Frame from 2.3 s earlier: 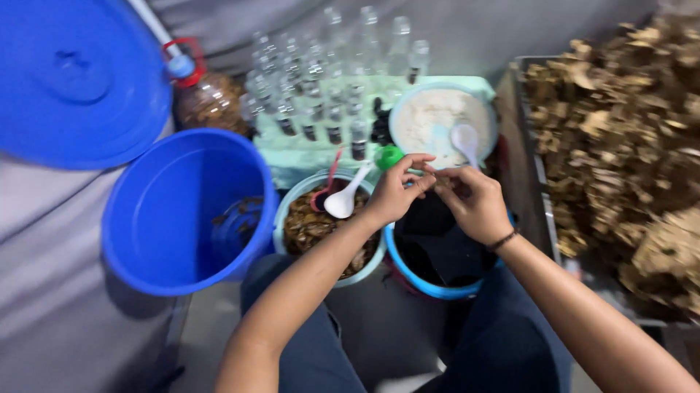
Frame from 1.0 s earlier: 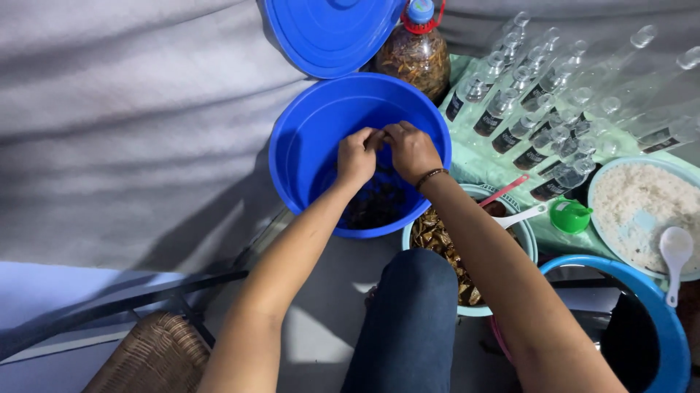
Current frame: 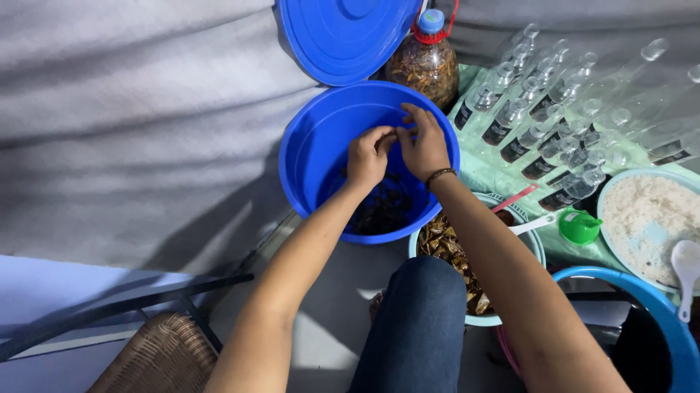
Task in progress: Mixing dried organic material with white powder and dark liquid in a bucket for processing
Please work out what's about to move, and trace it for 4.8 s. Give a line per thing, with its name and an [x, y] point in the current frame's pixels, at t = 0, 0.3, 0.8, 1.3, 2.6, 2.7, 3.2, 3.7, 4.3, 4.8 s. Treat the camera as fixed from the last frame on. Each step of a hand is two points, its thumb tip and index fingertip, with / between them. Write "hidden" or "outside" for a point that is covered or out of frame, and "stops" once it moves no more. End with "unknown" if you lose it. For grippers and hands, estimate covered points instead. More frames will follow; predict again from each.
small crumpled dried leaf: [394, 135] [381, 135] [392, 139] [389, 149] hidden hidden hidden hidden hidden hidden
left hand: [393, 134]/[395, 131] [382, 128]/[387, 135] [392, 131]/[395, 144] [388, 156]/[388, 147] [507, 250]/[506, 231] [521, 253]/[517, 235] [555, 268]/[549, 255] [641, 337]/[641, 324] outside outside
right hand: [402, 129]/[402, 108] [392, 144]/[388, 123] [397, 127]/[400, 143] [401, 156]/[393, 143] outside outside outside outside outside outside

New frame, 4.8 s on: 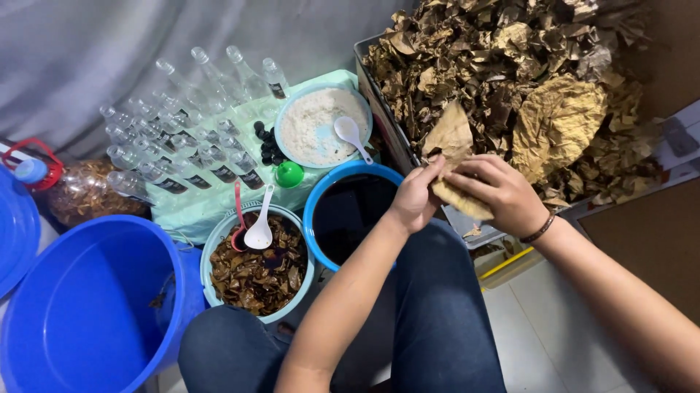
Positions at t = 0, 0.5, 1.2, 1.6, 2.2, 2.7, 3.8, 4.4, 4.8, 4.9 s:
large tan triangular dried leaf: [454, 153] [393, 177] [375, 183] [375, 154] [355, 137] [352, 128] [360, 156] [403, 142] [383, 170] [310, 167]
large wrinkled yellow dried leaf: [558, 123] [556, 120] [565, 122] [399, 181] [360, 187] [355, 186] [378, 185] [416, 179] [419, 194] [345, 190]
left hand: [438, 157]/[455, 157] [390, 182]/[395, 171] [377, 184]/[379, 172] [375, 171]/[388, 172] [359, 193]/[363, 185] [358, 191]/[363, 183] [397, 202]/[391, 174] [281, 202]/[283, 194] [269, 204]/[271, 196] [267, 204]/[269, 195]
right hand: [457, 186]/[451, 175] [563, 132]/[610, 104] [612, 119]/[611, 118] [424, 193]/[411, 200] [492, 150]/[497, 135] [514, 147]/[518, 129] [462, 149]/[469, 150] [531, 173]/[527, 145] [531, 155]/[525, 147] [508, 134]/[508, 130]

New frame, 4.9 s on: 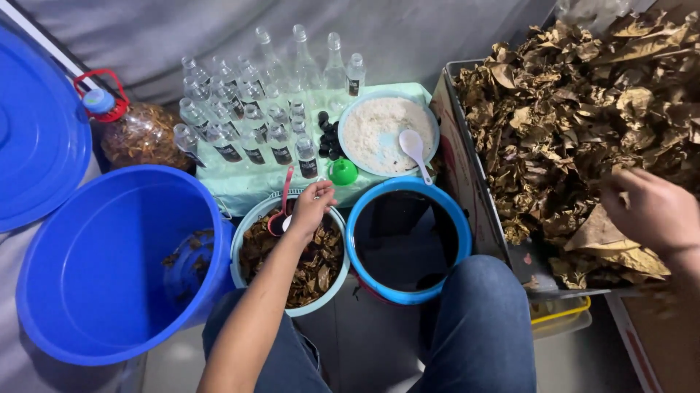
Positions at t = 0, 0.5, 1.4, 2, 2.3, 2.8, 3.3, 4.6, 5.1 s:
left hand: [330, 194]/[332, 186] [329, 194]/[330, 185] [325, 196]/[322, 181] [322, 211]/[319, 195] [324, 211]/[320, 196] [328, 214]/[325, 197] [332, 218]/[328, 198] [332, 221]/[330, 200] [334, 220]/[331, 204]
right hand: [608, 191]/[608, 187] [536, 131]/[537, 122] [587, 123]/[592, 128] [564, 136]/[559, 118] [560, 126]/[560, 123] [584, 104]/[590, 93] [563, 89]/[560, 101] [557, 106]/[557, 102] [496, 100]/[498, 104]

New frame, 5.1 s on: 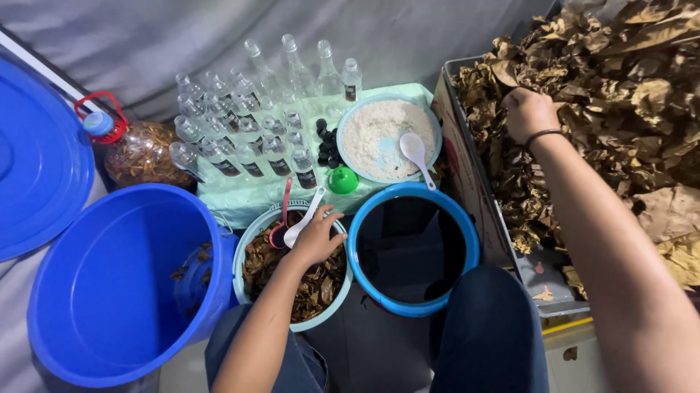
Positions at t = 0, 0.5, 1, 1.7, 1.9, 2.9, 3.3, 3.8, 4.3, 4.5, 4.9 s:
handful of brown dried leaves: hidden hidden hidden hidden hidden [601, 124] [528, 156] [325, 185] [227, 199] [202, 205] [124, 260]
left hand: [344, 234]/[340, 216] [345, 237]/[342, 218] [345, 239]/[343, 217] [348, 240]/[346, 216] [349, 241]/[346, 216] [350, 240]/[347, 215] [361, 234]/[363, 213] [329, 199]/[326, 176] [237, 201]/[214, 181] [204, 210]/[191, 192] [114, 245]/[141, 241]
right hand: [507, 100]/[509, 104] [494, 109]/[501, 107] [560, 89]/[562, 69] [551, 146]/[564, 140] [560, 173]/[572, 142] [604, 130]/[595, 129] [540, 131]/[526, 129] [337, 163]/[324, 169] [223, 183]/[207, 184] [195, 198]/[175, 192] [135, 270]/[70, 248]

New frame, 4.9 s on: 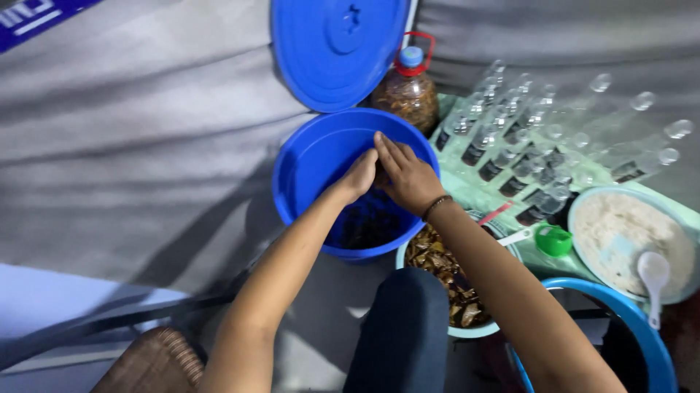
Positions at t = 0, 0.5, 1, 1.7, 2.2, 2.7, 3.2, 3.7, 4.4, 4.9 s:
handful of brown dried leaves: [378, 166] [353, 145] [358, 151] [368, 129] [364, 145] [344, 141] [369, 144] [370, 147] [369, 134] [365, 126]
left hand: [378, 150]/[389, 161] [360, 151]/[358, 134] [340, 145]/[359, 141] [369, 138]/[367, 118] [361, 145]/[364, 127] [348, 135]/[349, 133] [367, 143]/[370, 138] [368, 156]/[373, 131] [365, 135]/[367, 138] [364, 133]/[370, 139]
right hand: [380, 180]/[378, 134] [366, 146]/[360, 139] [361, 145]/[366, 162] [373, 126]/[369, 117] [367, 129]/[367, 132] [363, 146]/[341, 120] [378, 146]/[380, 147] [373, 145]/[376, 157] [385, 131]/[372, 112] [370, 122]/[370, 110]

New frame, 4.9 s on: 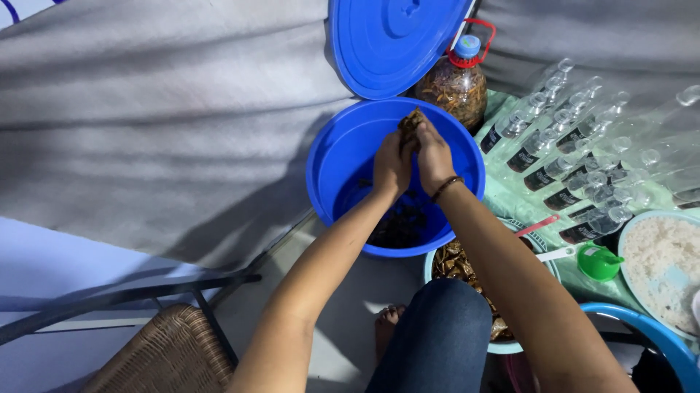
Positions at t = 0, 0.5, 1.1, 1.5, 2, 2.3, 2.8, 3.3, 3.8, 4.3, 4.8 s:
handful of brown dried leaves: [410, 129] [402, 146] [407, 150] [417, 138] [417, 141] [404, 156] [414, 152] [420, 158] [411, 175] hidden hidden
left hand: [409, 136]/[413, 144] [401, 144]/[409, 150] [408, 143]/[409, 148] [407, 141]/[421, 122] [416, 153]/[410, 132] [409, 154]/[405, 167] [408, 150]/[414, 157] [409, 162]/[413, 149] [402, 163]/[394, 172] [410, 187]/[407, 187] [505, 275]/[513, 263]
right hand: [417, 126]/[418, 113] [416, 150]/[397, 124] [408, 151]/[424, 165] [419, 141]/[419, 162] [425, 137]/[418, 143] [421, 161]/[409, 127] [414, 155]/[425, 169] [423, 172]/[421, 167] [424, 182]/[428, 176] [452, 216]/[449, 212] outside/[630, 388]

